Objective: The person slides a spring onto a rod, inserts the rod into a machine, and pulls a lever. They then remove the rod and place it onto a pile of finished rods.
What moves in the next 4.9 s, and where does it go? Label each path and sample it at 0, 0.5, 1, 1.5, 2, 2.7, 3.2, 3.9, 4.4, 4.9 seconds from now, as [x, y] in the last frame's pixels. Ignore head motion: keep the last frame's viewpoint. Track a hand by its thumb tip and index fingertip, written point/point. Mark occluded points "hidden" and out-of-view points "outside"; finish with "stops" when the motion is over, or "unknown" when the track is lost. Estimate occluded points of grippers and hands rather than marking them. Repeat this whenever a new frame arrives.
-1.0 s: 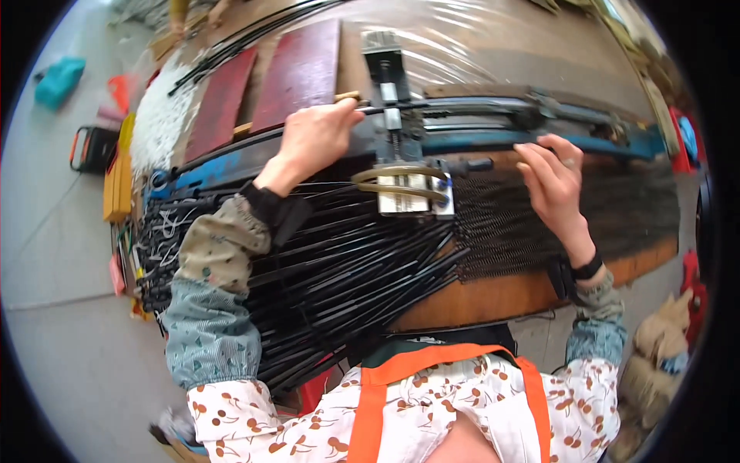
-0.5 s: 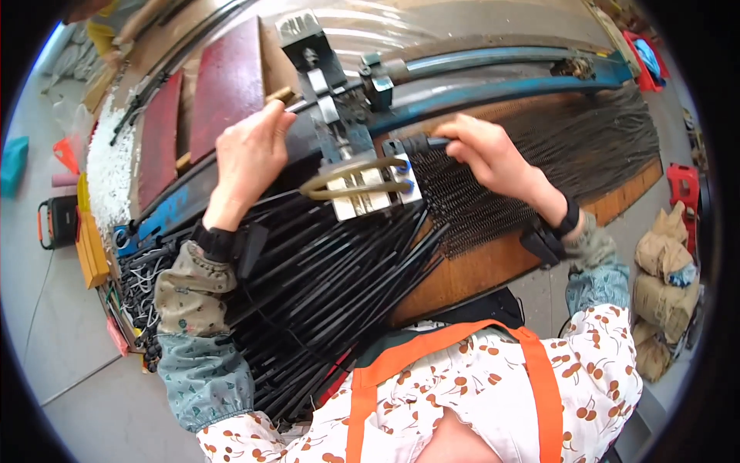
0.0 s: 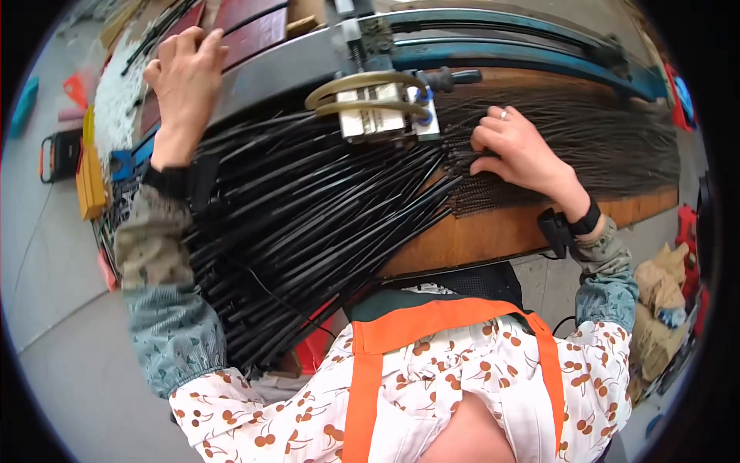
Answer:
long black rod: [237, 27] outside outside stops
long black rod: hidden [328, 230] [317, 222] [333, 167] outside [426, 7] [435, 26] [369, 35] [102, 60] [92, 161]
long coil spring: hidden hidden hidden hidden hidden [595, 84] [603, 120] [603, 123] outside outside
left hand: [222, 40]/[217, 34] [380, 187]/[375, 185] [385, 192]/[385, 163] [413, 160]/[449, 117] [413, 8]/outside [448, 21]/[471, 4] [467, 51]/[493, 37] [388, 61]/[431, 35] [109, 59]/[104, 51] [103, 147]/[97, 130]
right hand: [477, 169]/[486, 152] [460, 128]/[475, 133] [473, 113]/[470, 123] [514, 133]/[499, 110] [570, 84]/[581, 66] [608, 73]/[610, 77] [579, 96]/[585, 85] [519, 97]/[534, 76] [527, 42]/[526, 30] [317, 14]/[323, 10]

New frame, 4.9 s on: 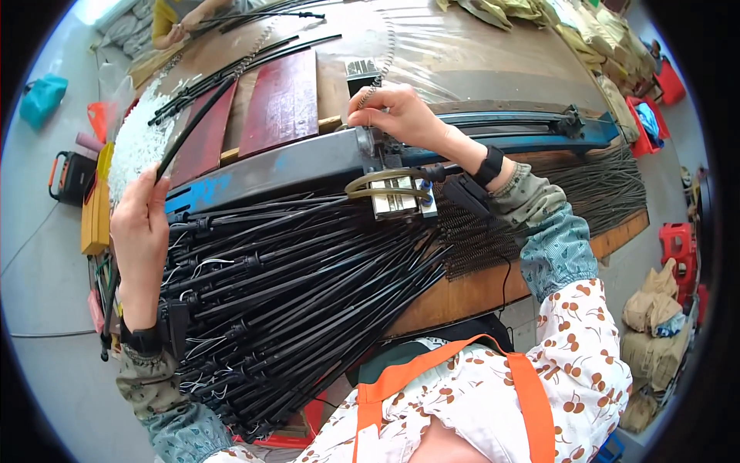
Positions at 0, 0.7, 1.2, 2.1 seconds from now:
long black rod: [146, 191] [266, 143] [276, 152] [323, 141]
long coil spring: [341, 5] [475, 112] [473, 116] [483, 121]
left hand: [161, 183]/[155, 166] [321, 137]/[317, 130] [341, 136]/[327, 141] [335, 142]/[322, 146]
right hand: [350, 118]/[352, 115] [543, 111]/[543, 109] [539, 114]/[541, 115] [456, 184]/[454, 171]

